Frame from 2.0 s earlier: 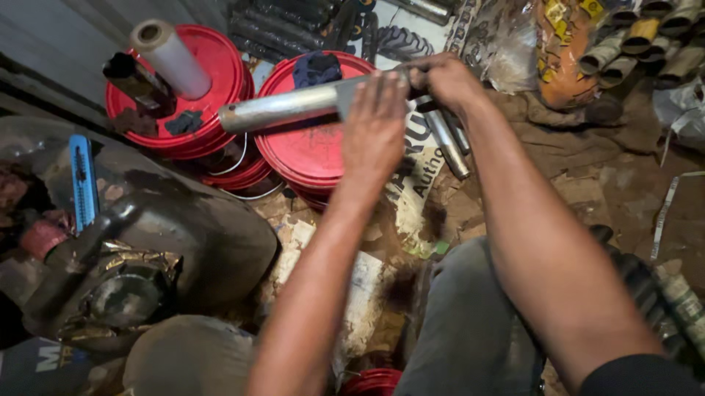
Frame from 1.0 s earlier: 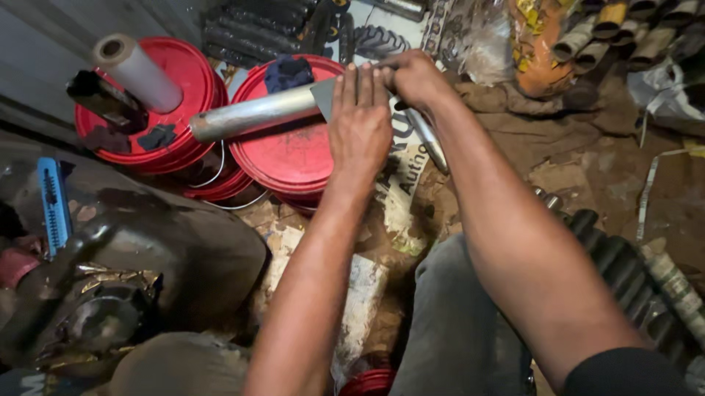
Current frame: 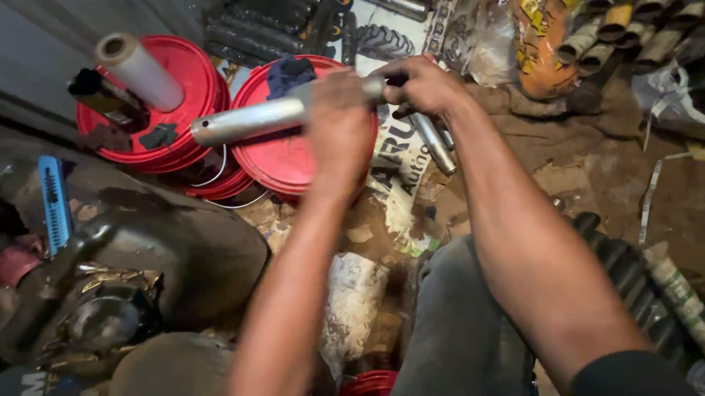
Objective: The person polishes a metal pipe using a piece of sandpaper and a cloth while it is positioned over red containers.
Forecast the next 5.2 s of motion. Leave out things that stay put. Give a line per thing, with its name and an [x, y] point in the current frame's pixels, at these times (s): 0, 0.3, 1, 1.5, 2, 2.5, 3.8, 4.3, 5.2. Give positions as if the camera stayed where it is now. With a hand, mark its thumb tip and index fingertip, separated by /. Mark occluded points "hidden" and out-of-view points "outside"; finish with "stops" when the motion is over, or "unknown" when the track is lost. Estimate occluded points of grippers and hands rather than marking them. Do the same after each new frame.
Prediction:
silver metal pipe: [291, 110] [297, 101] [305, 99] [276, 91] [289, 98] [301, 99] [307, 98] [305, 94] [308, 101]
reddish-brown sandpaper with grey backing: [317, 100] [252, 115] [160, 114] [293, 79] [349, 85] [294, 95] [360, 72] [383, 58] hidden
left hand: [354, 100]/[357, 80] [298, 126]/[292, 92] [166, 97]/[167, 91] [241, 79]/[232, 61] [229, 131]/[203, 96] [251, 148]/[229, 121] [254, 140]/[238, 118] [249, 133]/[229, 105] [252, 154]/[230, 116]
right hand: [390, 97]/[374, 81] [395, 85]/[380, 71] [387, 76]/[379, 50] [291, 85]/[295, 62] [357, 103]/[317, 62] [293, 140]/[251, 94] [353, 107]/[333, 55] [362, 89]/[352, 46] [326, 119]/[306, 82]

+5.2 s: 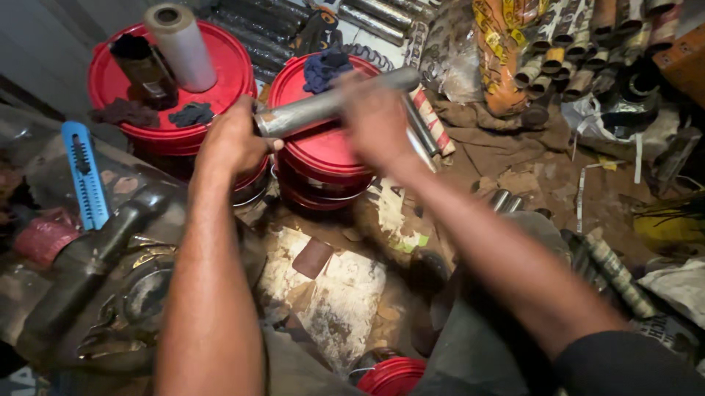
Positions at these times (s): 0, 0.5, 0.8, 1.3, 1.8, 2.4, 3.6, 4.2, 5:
left hand: [279, 150]/[256, 112] [278, 151]/[253, 111] [281, 154]/[250, 111] [274, 151]/[251, 108] [275, 142]/[258, 102] [276, 141]/[261, 97] [282, 149]/[257, 114] [286, 150]/[267, 117] [287, 154]/[265, 122]
right hand: [357, 118]/[342, 83] [346, 123]/[336, 82] [336, 122]/[332, 83] [368, 105]/[364, 73] [381, 108]/[375, 79] [326, 129]/[312, 95] [325, 132]/[316, 94] [375, 107]/[364, 77] [336, 122]/[329, 83]

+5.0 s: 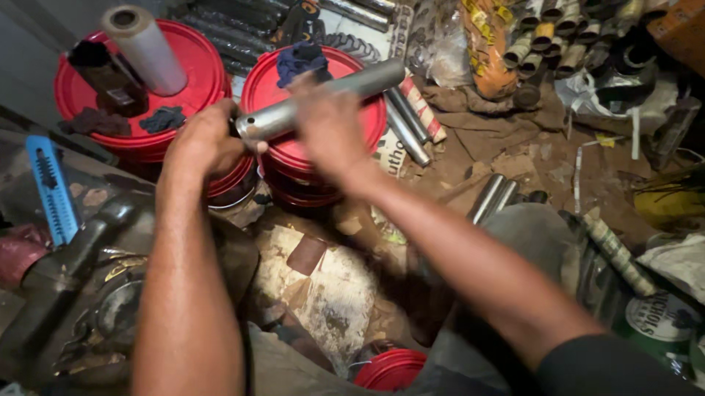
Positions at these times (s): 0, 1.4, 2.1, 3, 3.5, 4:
reddish-brown sandpaper with grey backing: hidden [445, 33] [383, 68] [315, 92] [303, 96] [315, 83]
left hand: [263, 154]/[238, 123] [260, 135]/[237, 110] [258, 131]/[235, 111] stops
right hand: [311, 117]/[298, 77] [454, 23]/[460, 9] [377, 72]/[365, 53] [310, 111]/[299, 83] [290, 106]/[279, 89] [290, 94]/[283, 83]

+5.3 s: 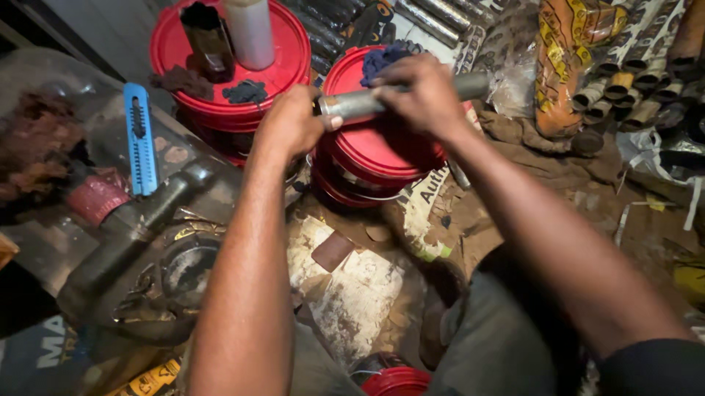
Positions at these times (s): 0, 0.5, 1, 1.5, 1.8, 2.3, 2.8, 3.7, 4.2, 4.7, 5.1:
reddish-brown sandpaper with grey backing: [403, 92] [412, 92] [412, 93] [404, 94] [412, 93] [423, 95] [439, 95] [404, 99] [406, 96] [416, 104] [409, 100]
right hand: [376, 92]/[372, 82] [389, 91]/[390, 82] [386, 92]/[389, 82] [378, 91]/[383, 82] [388, 90]/[390, 81] [398, 87]/[402, 79] [416, 91]/[421, 86] [381, 95]/[384, 85] [382, 92]/[385, 85] [392, 101]/[396, 94] [384, 95]/[386, 87]

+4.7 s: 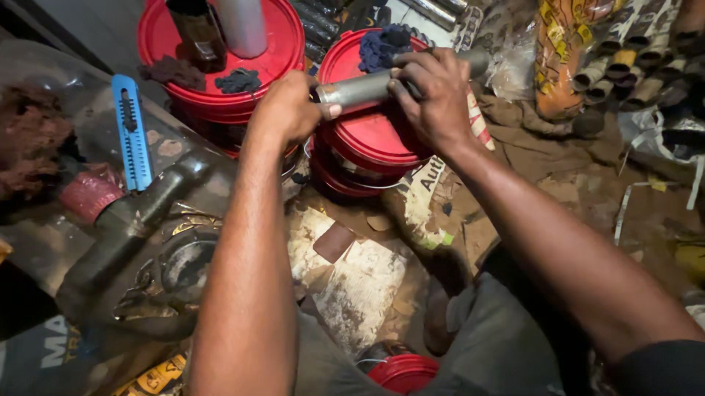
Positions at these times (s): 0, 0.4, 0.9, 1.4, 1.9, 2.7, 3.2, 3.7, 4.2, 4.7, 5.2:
reddish-brown sandpaper with grey backing: [415, 86] [408, 82] [401, 86] [395, 90] [380, 90] [457, 72] [457, 72] [455, 77] [421, 76] [432, 79] [430, 81]
left hand: [339, 112]/[323, 97] [338, 110]/[323, 96] [340, 112]/[321, 97] [339, 117]/[317, 97] [338, 131]/[322, 100] [340, 126]/[324, 102] [336, 127]/[317, 110] [333, 119]/[314, 96] [332, 117]/[317, 92] [331, 115]/[319, 93] [332, 120]/[318, 97]
right hand: [391, 83]/[395, 75] [382, 77]/[384, 68] [380, 87]/[383, 75] [372, 93]/[380, 78] [356, 96]/[368, 82] [429, 74]/[436, 65] [431, 75]/[438, 65] [436, 78]/[443, 70] [397, 82]/[404, 71] [411, 81]/[422, 71] [406, 78]/[420, 75]

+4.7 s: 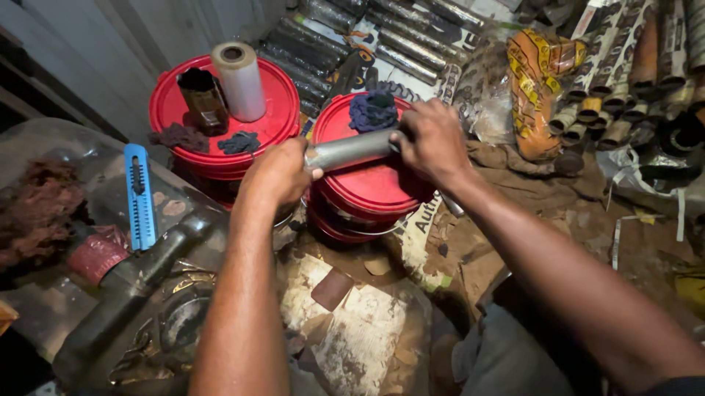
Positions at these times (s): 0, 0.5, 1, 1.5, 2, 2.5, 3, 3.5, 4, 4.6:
silver metal pipe: [382, 144] [381, 145] [378, 142] [379, 140] [380, 147] [385, 151] [389, 151] [387, 158] [391, 155] [382, 164]
reddish-brown sandpaper with grey backing: [410, 134] [407, 136] [393, 140] [378, 143] [363, 146] [495, 152] [472, 162] [473, 168] [462, 169] [468, 177]
left hand: [319, 172]/[307, 152] [320, 175]/[306, 156] [315, 171]/[305, 151] [301, 175]/[308, 152] [302, 178]/[308, 151] [323, 185]/[312, 155] [325, 178]/[333, 143] [467, 144]/[467, 115] [342, 177]/[327, 157] [331, 204]/[314, 177]
right hand: [390, 137]/[400, 128] [385, 135]/[397, 132] [422, 138]/[428, 126] [389, 151]/[388, 132] [365, 173]/[352, 153] [500, 145]/[496, 113] [467, 149]/[462, 129] [469, 153]/[459, 138] [458, 142]/[455, 138] [458, 161]/[455, 154]

